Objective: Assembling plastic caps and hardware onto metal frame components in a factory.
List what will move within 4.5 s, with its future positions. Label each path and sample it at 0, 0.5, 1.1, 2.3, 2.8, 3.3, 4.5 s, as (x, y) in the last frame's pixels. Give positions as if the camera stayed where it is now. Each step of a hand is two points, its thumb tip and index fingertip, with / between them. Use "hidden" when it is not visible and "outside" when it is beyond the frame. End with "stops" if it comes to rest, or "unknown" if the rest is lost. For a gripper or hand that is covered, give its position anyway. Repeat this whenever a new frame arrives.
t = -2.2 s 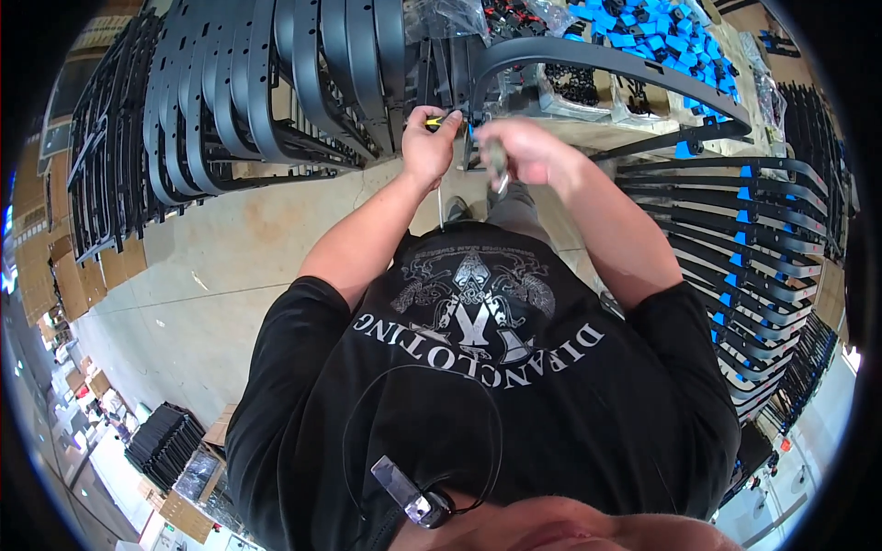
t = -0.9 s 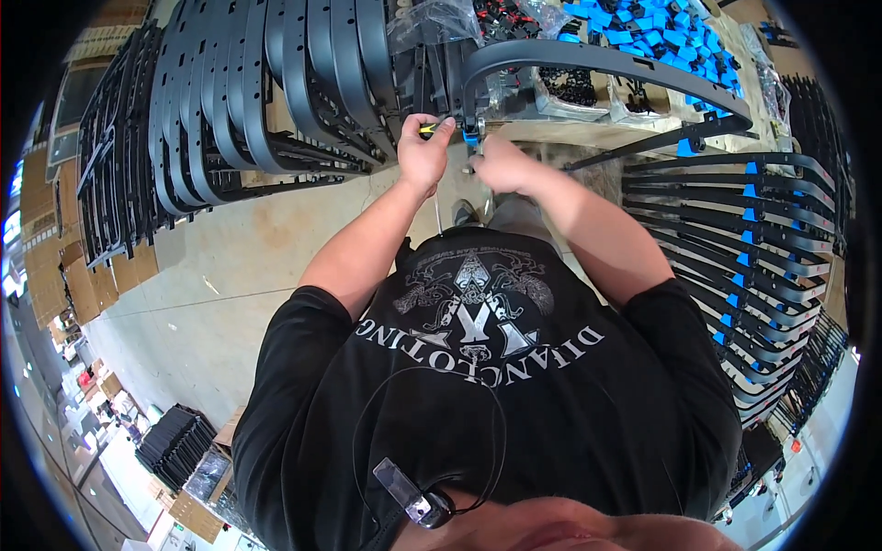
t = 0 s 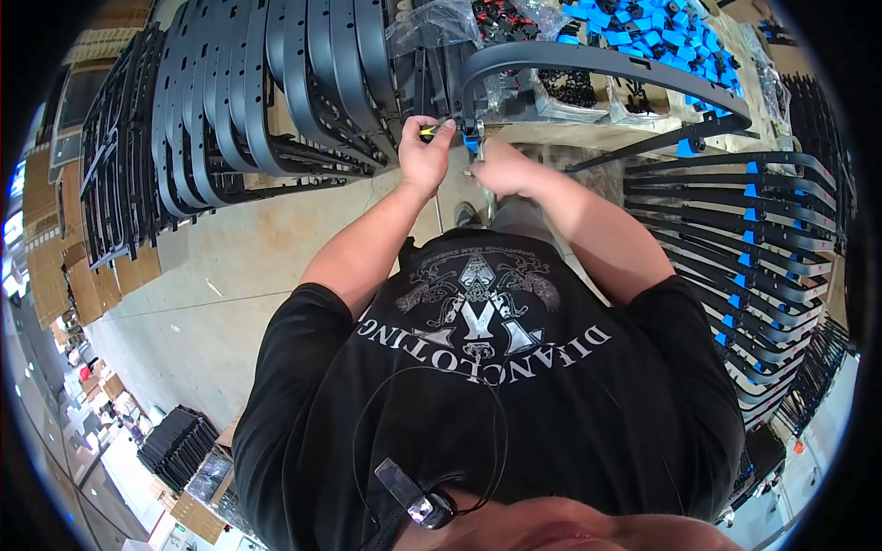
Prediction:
yellow T-handle hex key: (430, 134) (424, 136) (426, 132) (413, 135) (578, 158) (684, 169) (688, 148)
silver ratchet wrench: (485, 182) (483, 184) (482, 161) (538, 167) (570, 195) (637, 150) (675, 179)
left hand: (451, 123)/(438, 127) (442, 129)/(433, 133) (445, 125)/(434, 128) (445, 134)/(435, 136) (574, 183)/(571, 172) (653, 142)/(645, 132) (686, 154)/(682, 154)
right hand: (474, 170)/(482, 171) (469, 173)/(476, 177) (474, 173)/(485, 168) (524, 173)/(523, 172) (572, 169)/(555, 159) (681, 168)/(675, 157) (702, 130)/(689, 139)

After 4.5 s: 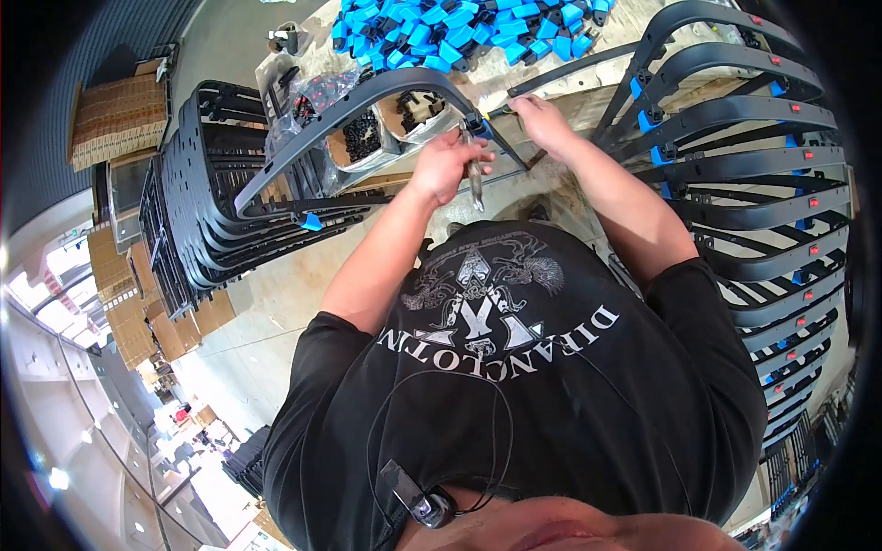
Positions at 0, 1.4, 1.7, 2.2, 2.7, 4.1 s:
yellow T-handle hex key: (485, 131) (520, 105) (519, 104) (518, 104) (516, 106) (449, 175)
silver ratchet wrench: (474, 176) (498, 177) (487, 176) (482, 162) (492, 176) hidden
left hand: (479, 141)/(484, 141) (500, 153)/(503, 162) (495, 159)/(491, 168) (489, 141)/(491, 153) (495, 155)/(486, 159) (372, 191)/(365, 184)
right hand: (513, 93)/(512, 110) (501, 103)/(520, 112) (495, 111)/(520, 118) (493, 110)/(521, 114) (498, 118)/(513, 115) (427, 192)/(424, 172)

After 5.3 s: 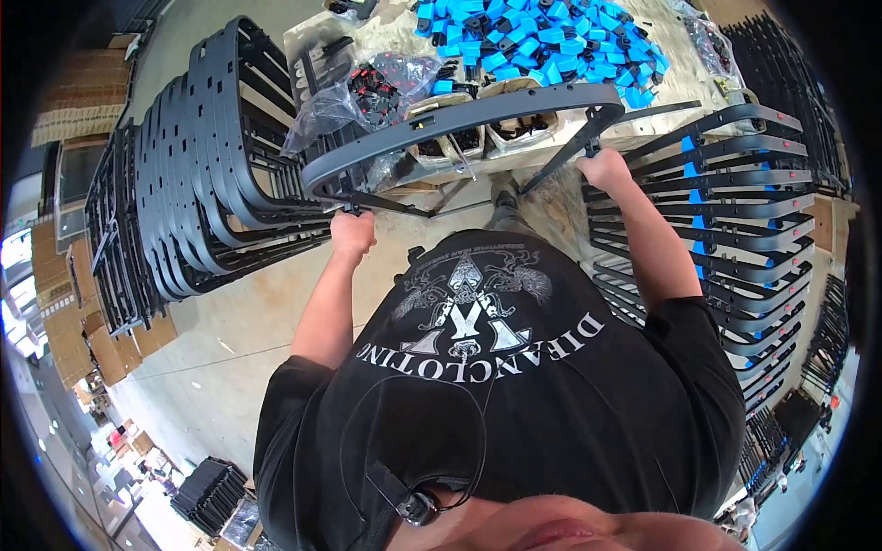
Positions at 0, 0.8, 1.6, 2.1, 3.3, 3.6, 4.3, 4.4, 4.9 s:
black U-shaped metal frame with blue caps: (462, 116) (459, 120) (484, 119) (439, 122) (418, 129) stops
left hand: (368, 215)/(367, 227) (370, 198)/(352, 197) (374, 216)/(364, 203) (381, 207)/(364, 199) (413, 199)/(409, 211) (404, 151)/(388, 151) (416, 208)/(415, 209) (417, 226)/(418, 228) (419, 270)/(420, 274)
right hand: (579, 161)/(593, 161) (581, 155)/(596, 150) (569, 155)/(576, 140) (623, 82)/(636, 68) (428, 64)/(429, 56) (428, 59)/(433, 54) (436, 48)/(443, 50) (433, 51)/(440, 55) (423, 37)/(434, 31)

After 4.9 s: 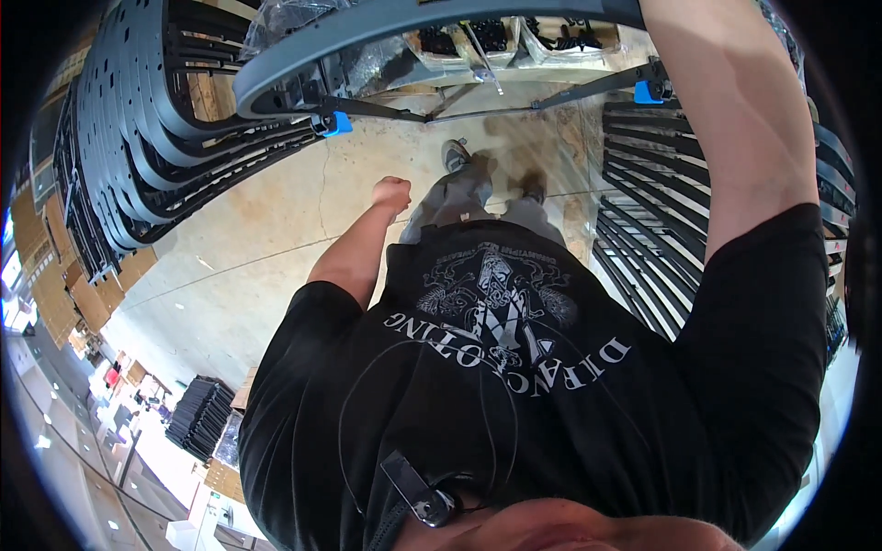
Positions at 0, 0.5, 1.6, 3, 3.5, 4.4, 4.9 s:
black U-shaped metal frame with blue caps: (441, 7) (441, 7) hidden outside outside stops
left hand: (407, 186)/(408, 189) (447, 207)/(444, 206) (456, 141)/(443, 141) (439, 5)/outside (435, 6)/outside outside (454, 1)/outside
right hand: outside (756, 165)/(759, 137) (509, 247)/(504, 250) (595, 195)/(597, 193) (666, 151)/(667, 140) outside outside

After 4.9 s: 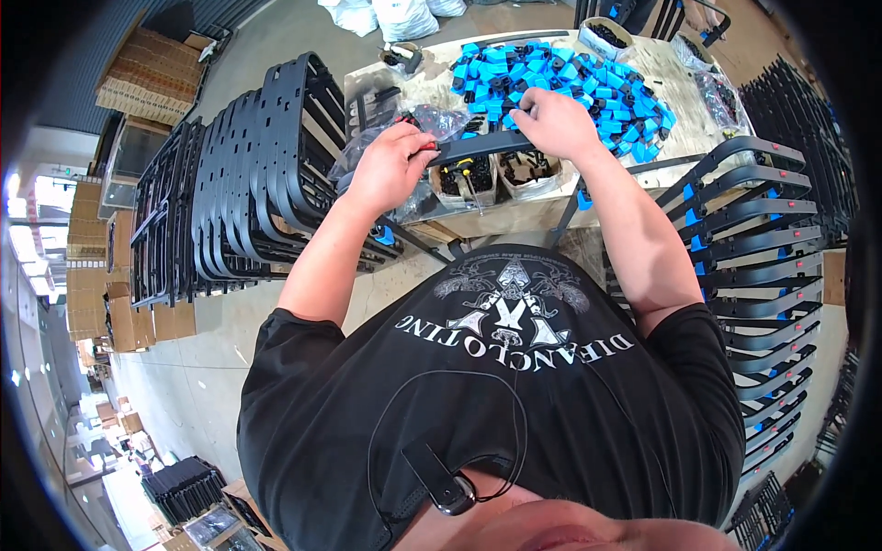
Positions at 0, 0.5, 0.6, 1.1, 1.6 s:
black U-shaped metal frame with blue caps: (455, 149) (454, 150) (454, 151) (447, 150) (436, 211)
small red and black plastic clip: (429, 145) (430, 144) (431, 148) (433, 150) (430, 209)
left hand: (434, 156)/(431, 144) (433, 156)/(434, 140) (434, 162)/(434, 140) (420, 181)/(416, 140) (360, 203)/(350, 214)
right hand: (517, 116)/(528, 109) (517, 117)/(529, 110) (516, 117)/(529, 111) (519, 115)/(532, 112) (527, 188)/(547, 191)

